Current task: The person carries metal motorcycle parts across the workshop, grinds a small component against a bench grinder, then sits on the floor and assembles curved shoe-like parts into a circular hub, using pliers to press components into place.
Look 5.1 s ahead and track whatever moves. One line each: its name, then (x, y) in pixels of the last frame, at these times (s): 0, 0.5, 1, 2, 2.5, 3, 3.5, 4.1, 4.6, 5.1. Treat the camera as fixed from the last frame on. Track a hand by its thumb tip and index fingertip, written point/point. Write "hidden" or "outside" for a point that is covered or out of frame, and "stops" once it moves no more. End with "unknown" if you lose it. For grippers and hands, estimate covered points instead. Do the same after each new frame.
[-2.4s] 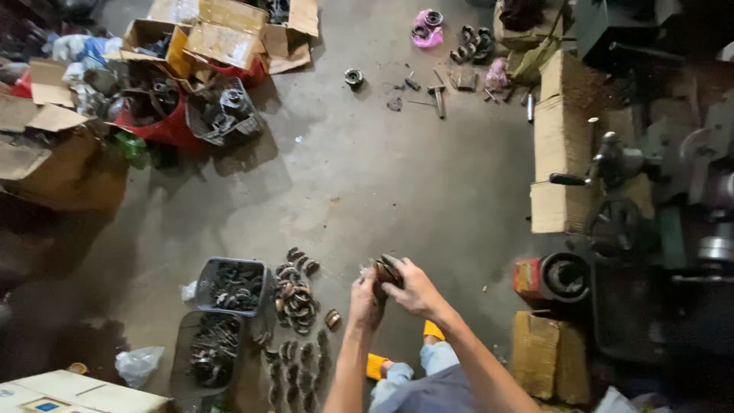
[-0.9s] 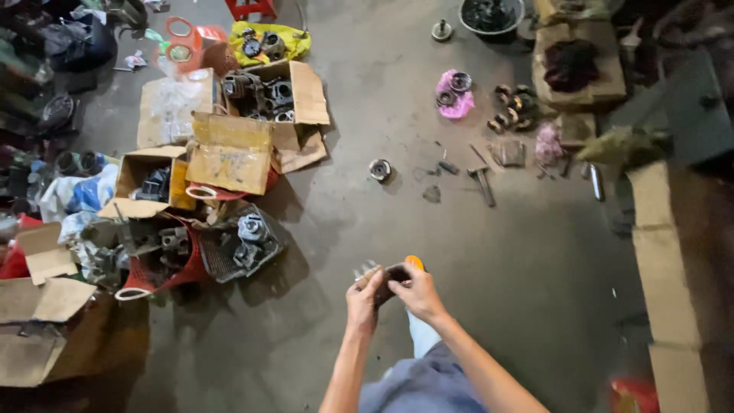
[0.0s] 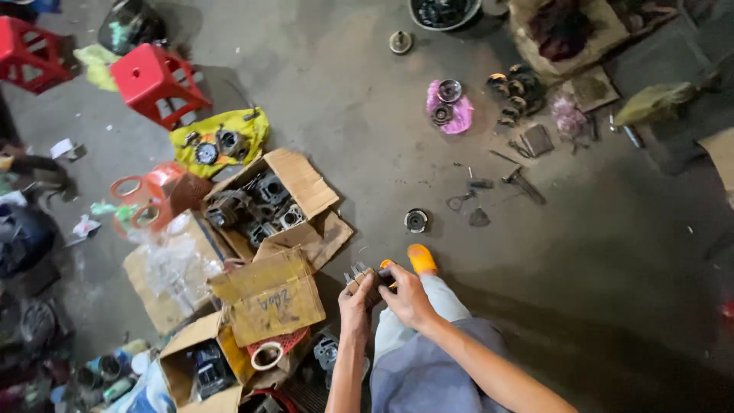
curved metal clutch shoe: (370, 280) (326, 250) (325, 101) outside outside outside outside outside outside outside
curved metal clutch shoe: (362, 282) (318, 252) (317, 103) outside outside outside outside outside outside outside
curved metal clutch shoe: (354, 286) (310, 255) (309, 104) outside outside outside outside outside outside outside
left hand: (367, 279)/(372, 274) (326, 244)/(326, 248) (327, 87)/(325, 96) outside outside outside outside outside outside outside
right hand: (384, 290)/(382, 273) (338, 259)/(339, 248) (335, 103)/(334, 98) outside outside outside outside outside outside outside

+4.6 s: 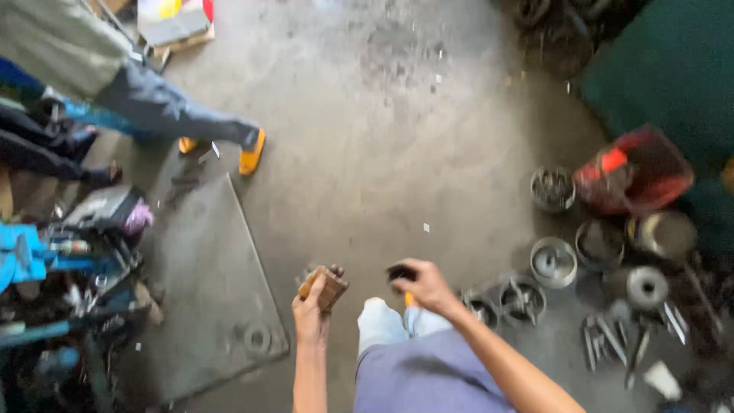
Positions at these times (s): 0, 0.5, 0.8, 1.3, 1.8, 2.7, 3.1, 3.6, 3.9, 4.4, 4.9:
curved metal clutch shoe: (330, 283) (271, 79) outside outside outside outside outside outside outside outside outside
curved metal clutch shoe: (321, 288) (264, 80) outside outside outside outside outside outside outside outside outside
curved metal clutch shoe: (311, 291) (256, 81) outside outside outside outside outside outside outside outside outside
left hand: (321, 280)/(323, 268) (256, 70)/(260, 71) outside outside outside outside outside outside outside outside outside
right hand: (398, 286)/(389, 274) (420, 123)/(425, 129) (434, 86)/(439, 98) outside outside outside outside outside outside outside outside

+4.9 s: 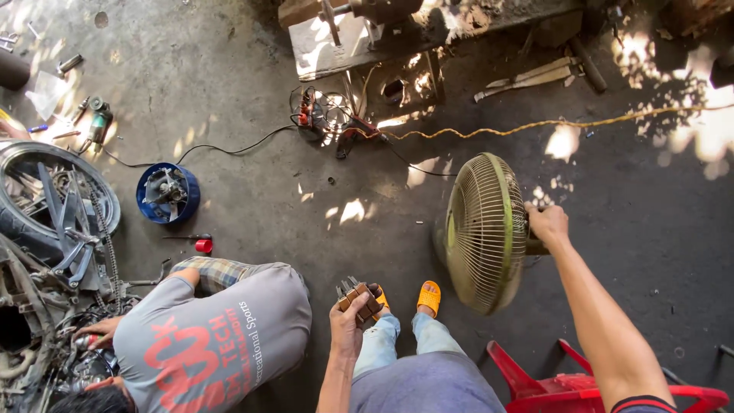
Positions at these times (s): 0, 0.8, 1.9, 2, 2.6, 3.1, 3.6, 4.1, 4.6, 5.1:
curved metal clutch shoe: (367, 299) (332, 303) (315, 109) (314, 119) (309, 109) (346, 84) (366, 69) (367, 58) (363, 43) (357, 34)
curved metal clutch shoe: (358, 305) (325, 311) (309, 110) (308, 121) (303, 109) (341, 92) (325, 89) (322, 90) (310, 85) (307, 89)
curved metal clutch shoe: (347, 310) (315, 318) (303, 111) (301, 121) (297, 108) (336, 92) (318, 89) (315, 90) (303, 87) (301, 91)
green electric fan: (489, 233) (401, 170) (397, 157) stops
left hand: (364, 297)/(366, 286) (329, 303)/(330, 292) (315, 106)/(323, 108) (311, 119)/(320, 122) (309, 104)/(314, 110) (350, 86)/(351, 88) (329, 79)/(335, 85) (327, 81)/(334, 85) (314, 77)/(320, 81) (311, 82)/(318, 85)
right hand: (529, 205)/(534, 215) (418, 171)/(440, 163) (329, 25)/(351, 22) (329, 31)/(340, 27) (399, 66)/(415, 56) (344, 80)/(346, 76) (376, 67)/(374, 69) (372, 51)/(374, 53) (358, 42)/(356, 46) (358, 29)/(356, 31)

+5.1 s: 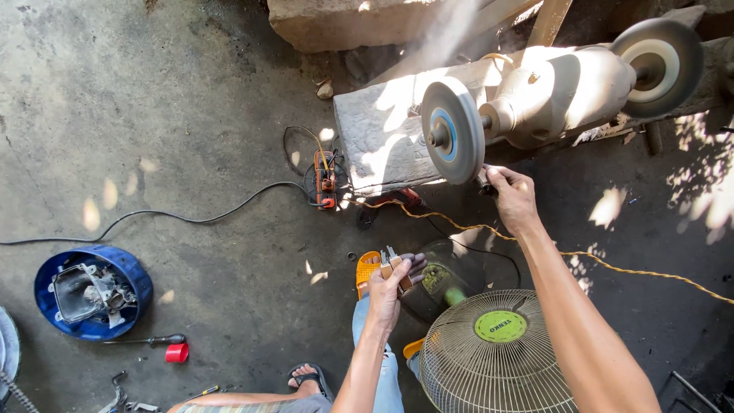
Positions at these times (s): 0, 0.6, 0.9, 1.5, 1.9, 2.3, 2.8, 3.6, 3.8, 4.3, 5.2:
curved metal clutch shoe: (484, 178) (487, 173) (486, 171) (495, 181) (489, 168) (487, 175) (479, 233) (468, 247) (481, 196) (482, 176) (487, 169)
curved metal clutch shoe: (398, 270) (393, 270) (396, 272) (398, 275) (391, 275) (403, 273) (452, 278) (436, 239) (422, 243) (401, 263) (397, 262)
curved metal clutch shoe: (387, 271) (381, 272) (384, 275) (387, 276) (378, 277) (390, 274) (446, 289) (426, 242) (412, 246) (391, 267) (387, 267)
left hand: (407, 261)/(411, 255) (402, 261)/(406, 255) (405, 264)/(409, 257) (408, 267)/(413, 260) (400, 266)/(404, 259) (412, 265)/(416, 259) (477, 276)/(464, 255) (461, 239)/(450, 232) (444, 242)/(437, 236) (422, 261)/(416, 254) (417, 259)/(412, 253)
right hand: (488, 168)/(481, 169) (487, 163)/(480, 167) (487, 161)/(480, 165) (502, 175)/(497, 174) (486, 164)/(479, 172) (490, 163)/(481, 166) (504, 231)/(490, 220) (480, 241)/(473, 240) (484, 197)/(484, 191) (471, 167)/(469, 174) (483, 161)/(479, 164)

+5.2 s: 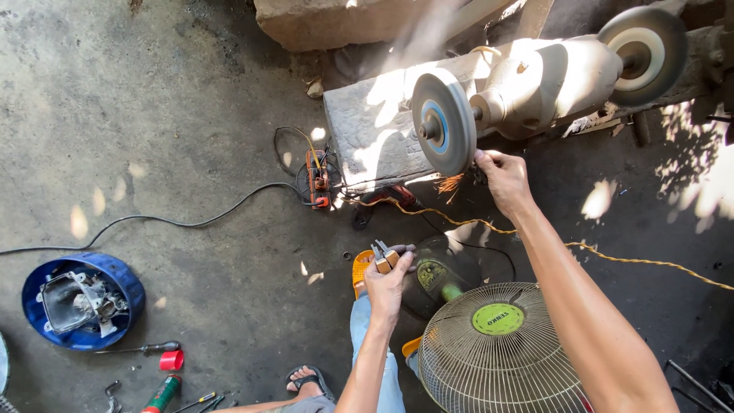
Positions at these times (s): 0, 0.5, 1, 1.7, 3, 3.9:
curved metal clutch shoe: (478, 162) (483, 220) (476, 184) (431, 258) (402, 253) (398, 253)
curved metal clutch shoe: (391, 258) (417, 257) (430, 252) (452, 249) (475, 171) (479, 167)
curved metal clutch shoe: (382, 263) (406, 263) (413, 267) (421, 259) (389, 256) (387, 257)
left hand: (412, 254)/(406, 248) (438, 261)/(425, 254) (438, 265)/(429, 247) (446, 264)/(442, 257) (423, 252)/(413, 248) (416, 251)/(407, 248)
right hand: (475, 153)/(470, 157) (503, 217)/(491, 208) (480, 190)/(481, 178) (458, 265)/(454, 254) (477, 163)/(471, 166) (476, 160)/(471, 168)

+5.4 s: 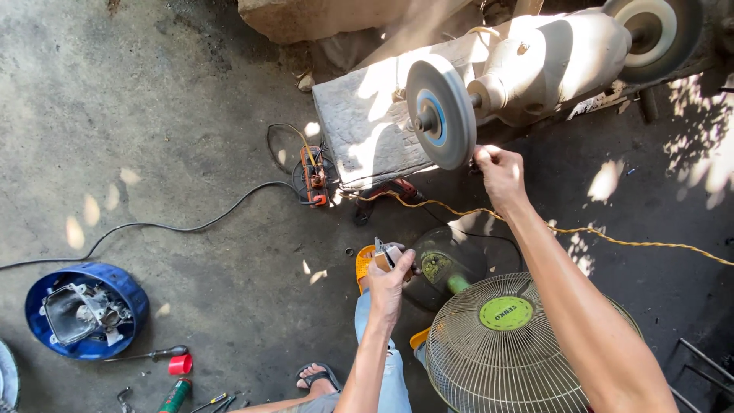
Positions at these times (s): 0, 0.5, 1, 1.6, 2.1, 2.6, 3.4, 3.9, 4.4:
curved metal clutch shoe: (392, 255) (389, 253) (414, 249) (425, 230) (424, 226) (399, 240) (421, 239) (434, 234) (444, 230)
curved metal clutch shoe: (478, 158) (482, 154) (480, 177) (460, 233) (474, 207) (469, 159) (484, 181) (473, 222) (463, 225)
curved metal clutch shoe: (381, 259) (377, 259) (405, 254) (414, 232) (414, 229) (385, 247) (403, 246) (412, 251) (457, 247)
left hand: (414, 251)/(406, 249) (408, 251)/(400, 248) (451, 256)/(429, 249) (453, 230)/(437, 232) (448, 228)/(431, 228) (413, 246)/(406, 242) (429, 244)/(420, 233) (411, 239)/(424, 217) (403, 236)/(439, 215)
right hand: (473, 152)/(467, 161) (477, 142)/(475, 156) (493, 173)/(485, 187) (486, 230)/(477, 228) (486, 205)/(480, 198) (462, 151)/(458, 149) (491, 179)/(490, 171) (476, 235)/(479, 218) (461, 263)/(466, 251)

